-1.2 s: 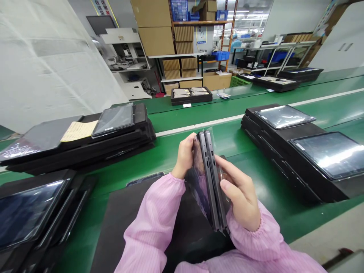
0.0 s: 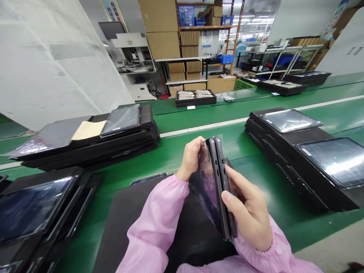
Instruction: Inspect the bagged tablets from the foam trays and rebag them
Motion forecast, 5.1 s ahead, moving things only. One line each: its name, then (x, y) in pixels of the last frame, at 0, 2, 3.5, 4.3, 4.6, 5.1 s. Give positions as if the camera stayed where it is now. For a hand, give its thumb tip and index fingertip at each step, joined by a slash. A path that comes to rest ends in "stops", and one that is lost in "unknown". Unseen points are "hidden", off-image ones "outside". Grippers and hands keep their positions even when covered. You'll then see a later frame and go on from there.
grey tablet in clear bag: (213, 187) (196, 177) (197, 179) (204, 192) (201, 190) (205, 161)
grey tablet in clear bag: (224, 187) (203, 174) (205, 178) (210, 192) (209, 189) (213, 155)
right hand: (219, 189)/(216, 159) (209, 224)/(197, 173) (212, 193)/(200, 186) (203, 191)/(200, 162) (204, 201)/(199, 169) (202, 179)/(199, 162)

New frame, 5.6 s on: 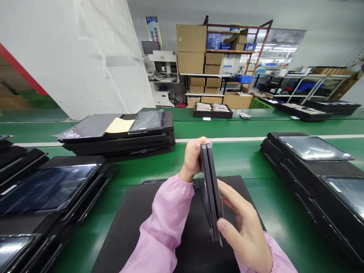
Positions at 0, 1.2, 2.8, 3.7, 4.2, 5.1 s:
grey tablet in clear bag: (208, 191) (217, 191) (216, 191) (219, 185) (212, 184) (206, 183)
grey tablet in clear bag: (215, 190) (226, 190) (225, 191) (228, 185) (224, 184) (213, 182)
left hand: (199, 141)/(208, 154) (210, 142)/(217, 155) (211, 142)/(217, 155) (209, 138)/(217, 147) (199, 137)/(203, 149) (195, 133)/(206, 138)
right hand: (214, 215)/(209, 180) (228, 205)/(215, 180) (228, 210)/(215, 183) (220, 212)/(216, 180) (223, 217)/(216, 183) (220, 212)/(209, 206)

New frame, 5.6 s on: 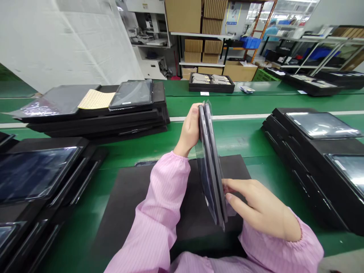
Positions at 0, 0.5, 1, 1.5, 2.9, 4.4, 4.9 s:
grey tablet in clear bag: (208, 167) (212, 172) (236, 196) (241, 204) (198, 250) hidden hidden
grey tablet in clear bag: (216, 164) (221, 170) (248, 198) (253, 207) (207, 207) (191, 192) (186, 191)
left hand: (194, 107)/(205, 112) (200, 109)/(211, 112) (247, 141)/(261, 127) (266, 177)/(269, 138) (211, 232)/(209, 162) (173, 237)/(189, 203) unknown
right hand: (227, 192)/(222, 201) (226, 190)/(212, 171) (247, 162)/(244, 134) (252, 166)/(248, 142) (209, 157)/(206, 159) unknown

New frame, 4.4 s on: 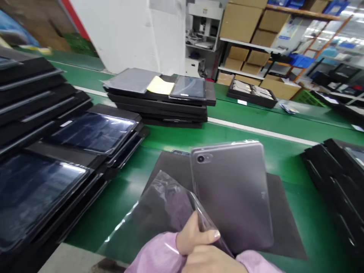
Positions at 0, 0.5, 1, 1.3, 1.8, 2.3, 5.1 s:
grey tablet in clear bag: hidden hidden hidden (214, 196) (203, 190) (193, 184) hidden
grey tablet in clear bag: (233, 196) (228, 194) (224, 193) (234, 196) (332, 220) (269, 210) (274, 209)

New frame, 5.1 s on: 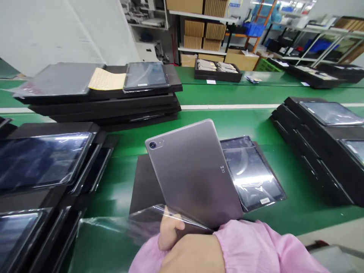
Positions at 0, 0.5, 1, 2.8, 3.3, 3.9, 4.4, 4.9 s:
grey tablet in clear bag: hidden (193, 174) (221, 195) (287, 113) outside (359, 104) outside outside
grey tablet in clear bag: (253, 173) (253, 173) (253, 173) outside outside outside outside outside
black foam tray: (202, 182) (202, 182) (202, 182) (321, 132) outside outside outside outside

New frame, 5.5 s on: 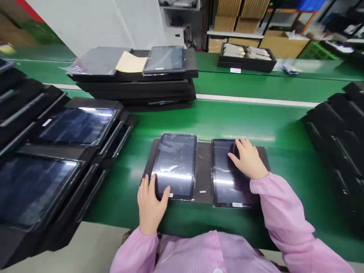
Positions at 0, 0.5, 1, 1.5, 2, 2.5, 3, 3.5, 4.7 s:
clear plastic tablet wrap with white label: (175, 167) (168, 163) (179, 181) (177, 175) (155, 161) (146, 161) (174, 164) stops
clear plastic tablet wrap with white label: (234, 174) (234, 174) (234, 174) (234, 174) (234, 174) (234, 174) (234, 174) (234, 174) (210, 175)
left hand: (166, 186)/(155, 173) (155, 194)/(149, 176) (154, 194)/(150, 179) (149, 191)/(152, 183) (151, 181)/(151, 175) (150, 180)/(150, 172) (177, 186)/(189, 174) (215, 192)/(210, 170) (215, 192)/(206, 168)
right hand: (228, 152)/(230, 141) (191, 140)/(189, 142) (208, 163)/(219, 170) (203, 157)/(213, 163) (154, 134)/(145, 129) (175, 129)/(168, 124) (232, 122)/(226, 117) (242, 143)/(239, 141) (222, 133)/(215, 127)

